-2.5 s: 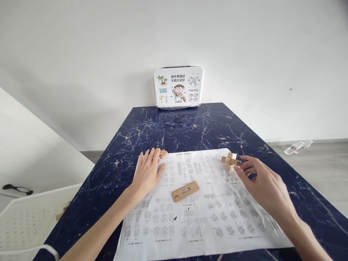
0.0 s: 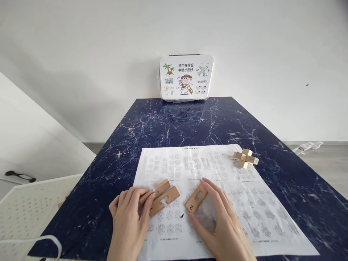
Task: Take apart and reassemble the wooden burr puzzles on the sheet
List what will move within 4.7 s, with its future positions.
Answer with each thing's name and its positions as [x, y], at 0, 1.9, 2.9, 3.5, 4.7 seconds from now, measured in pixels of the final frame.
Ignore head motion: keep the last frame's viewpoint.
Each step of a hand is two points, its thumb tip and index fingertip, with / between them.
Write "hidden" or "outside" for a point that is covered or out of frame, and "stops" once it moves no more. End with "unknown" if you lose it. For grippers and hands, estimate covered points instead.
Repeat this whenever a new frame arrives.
wooden plate with oval slot, marked 2: [197, 197] [173, 231] [179, 230] [184, 239] [187, 237]
notched wooden plate, marked 3: [164, 201] [154, 220] [158, 223] [164, 230] [165, 230]
notched wooden plate, marked 1: [156, 191] [165, 205] stops
left hand: [153, 196]/[150, 197] [143, 206]/[151, 216] [144, 208]/[152, 219] [152, 210]/[159, 224] [152, 213]/[159, 230]
right hand: [195, 207]/[200, 183] outside/[178, 214] [179, 252]/[182, 207] outside/[187, 221] [186, 260]/[187, 219]

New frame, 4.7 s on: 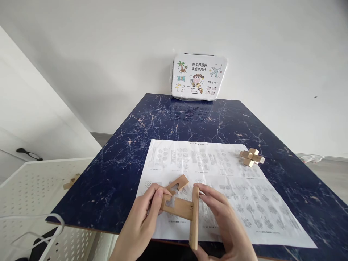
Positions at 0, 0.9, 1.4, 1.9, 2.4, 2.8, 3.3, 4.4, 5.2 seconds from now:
wooden plate with oval slot, marked 2: [195, 217] [189, 218] [181, 221] [190, 222] [188, 223] [195, 220] [198, 215] [204, 207] [194, 207]
notched wooden plate, marked 3: [176, 206] [175, 208] [188, 219] [185, 214] [185, 215] [188, 213] [193, 209] [209, 201] [202, 219]
notched wooden plate, marked 1: [176, 186] [176, 186] [176, 186] [176, 186] [176, 186] [176, 186] [176, 185] [195, 186] [191, 188]
left hand: [165, 189]/[169, 207] [162, 192]/[168, 205] [173, 199]/[177, 211] [170, 197]/[174, 208] [171, 200]/[176, 213] [171, 198]/[175, 204] [174, 188]/[168, 194] [190, 189]/[193, 200] [185, 191]/[186, 206]
right hand: [195, 234]/[200, 196] [189, 235]/[194, 202] [178, 242]/[186, 198] [187, 232]/[189, 193] [183, 235]/[186, 195] [187, 233]/[193, 194] [190, 229]/[201, 189] [197, 216]/[210, 180] [190, 219]/[189, 197]

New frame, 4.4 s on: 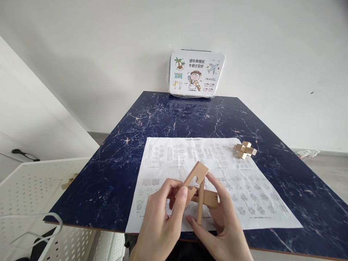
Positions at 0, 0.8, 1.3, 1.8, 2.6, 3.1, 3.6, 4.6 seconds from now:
wooden plate with oval slot, marked 2: [201, 203] [191, 204] [189, 203] [188, 203] [190, 202] [189, 203] [190, 204] [199, 207]
notched wooden plate, marked 3: [206, 197] [199, 216] [197, 212] [196, 214] [198, 213] [198, 213] [199, 212] [188, 201]
notched wooden plate, marked 1: [191, 183] [187, 185] [191, 202] [187, 202] [190, 206] [189, 207] [193, 208] [199, 210]
left hand: [186, 187]/[190, 197] [181, 189]/[182, 203] [184, 197]/[177, 221] [185, 194]/[172, 218] [188, 197]/[179, 220] [187, 199]/[181, 221] unknown
right hand: [194, 212]/[206, 177] [187, 215]/[186, 194] [187, 216]/[184, 201] [187, 217]/[184, 200] [191, 214]/[202, 183] [191, 214]/[201, 182] [193, 214]/[201, 185] [211, 200]/[205, 193]

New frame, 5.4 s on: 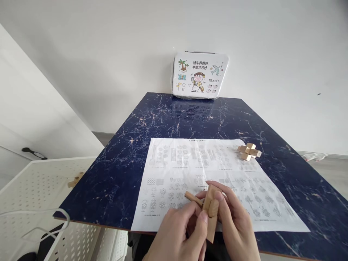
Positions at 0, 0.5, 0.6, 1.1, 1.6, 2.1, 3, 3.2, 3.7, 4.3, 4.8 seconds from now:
wooden plate with oval slot, marked 2: [213, 208] [211, 207] [210, 207] [202, 200] [205, 203] [207, 205] [214, 211] [213, 208] [210, 208] [202, 211] [247, 171]
notched wooden plate, marked 3: [197, 201] [196, 201] [195, 201] [200, 203] [201, 204] [202, 205] [197, 210] [196, 209] [196, 210] [197, 214] [248, 175]
notched wooden plate, marked 1: [211, 212] [209, 212] [207, 212] [203, 205] [205, 208] [207, 209] [213, 221] [210, 219] [209, 220] [201, 221] [246, 178]
left hand: [215, 213]/[210, 234] [216, 213]/[212, 233] [214, 212]/[208, 233] [204, 203]/[201, 229] [206, 206]/[199, 231] [208, 208]/[201, 231] outside/[196, 180] [216, 255]/[198, 182] [213, 257]/[196, 188] outside/[188, 187] [165, 190]/[166, 175]
right hand: [215, 193]/[205, 186] [214, 191]/[205, 184] [213, 192]/[205, 184] [213, 216]/[210, 207] [212, 213]/[209, 211] [214, 215]/[212, 211] [216, 219]/[216, 222] [217, 217]/[215, 218] [218, 221]/[219, 223] [218, 222]/[217, 223] [258, 178]/[269, 181]

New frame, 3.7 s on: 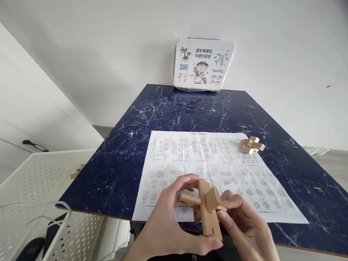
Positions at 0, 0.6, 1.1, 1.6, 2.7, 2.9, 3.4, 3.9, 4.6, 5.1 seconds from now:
wooden plate with oval slot, marked 2: [212, 200] [203, 203] [249, 163] stops
notched wooden plate, marked 3: [197, 202] [198, 206] [250, 168] [256, 168] stops
notched wooden plate, marked 1: [209, 212] [201, 213] [247, 171] [254, 168] stops
left hand: [212, 246]/[197, 180] [204, 251]/[188, 180] [165, 182]/[166, 168] [163, 185]/[165, 173] [162, 185]/[164, 179] stops
right hand: [218, 212]/[219, 214] [218, 213]/[217, 215] [260, 171]/[270, 174] [243, 193]/[244, 187] [220, 196]/[218, 197] stops

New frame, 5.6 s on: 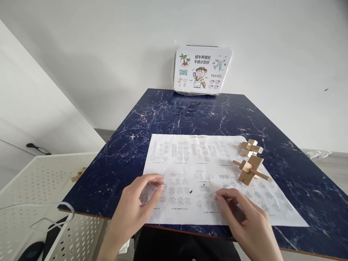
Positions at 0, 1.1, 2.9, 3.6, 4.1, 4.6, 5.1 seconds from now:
small wooden burr puzzle: [251, 148] [251, 148] [251, 148] [249, 148] [214, 145] [175, 172] [179, 160]
left hand: [162, 187]/[163, 180] [162, 187]/[164, 179] [161, 187]/[163, 181] [160, 188]/[163, 183] [162, 187]/[165, 179] [183, 191]/[184, 159] [188, 175]/[187, 152]

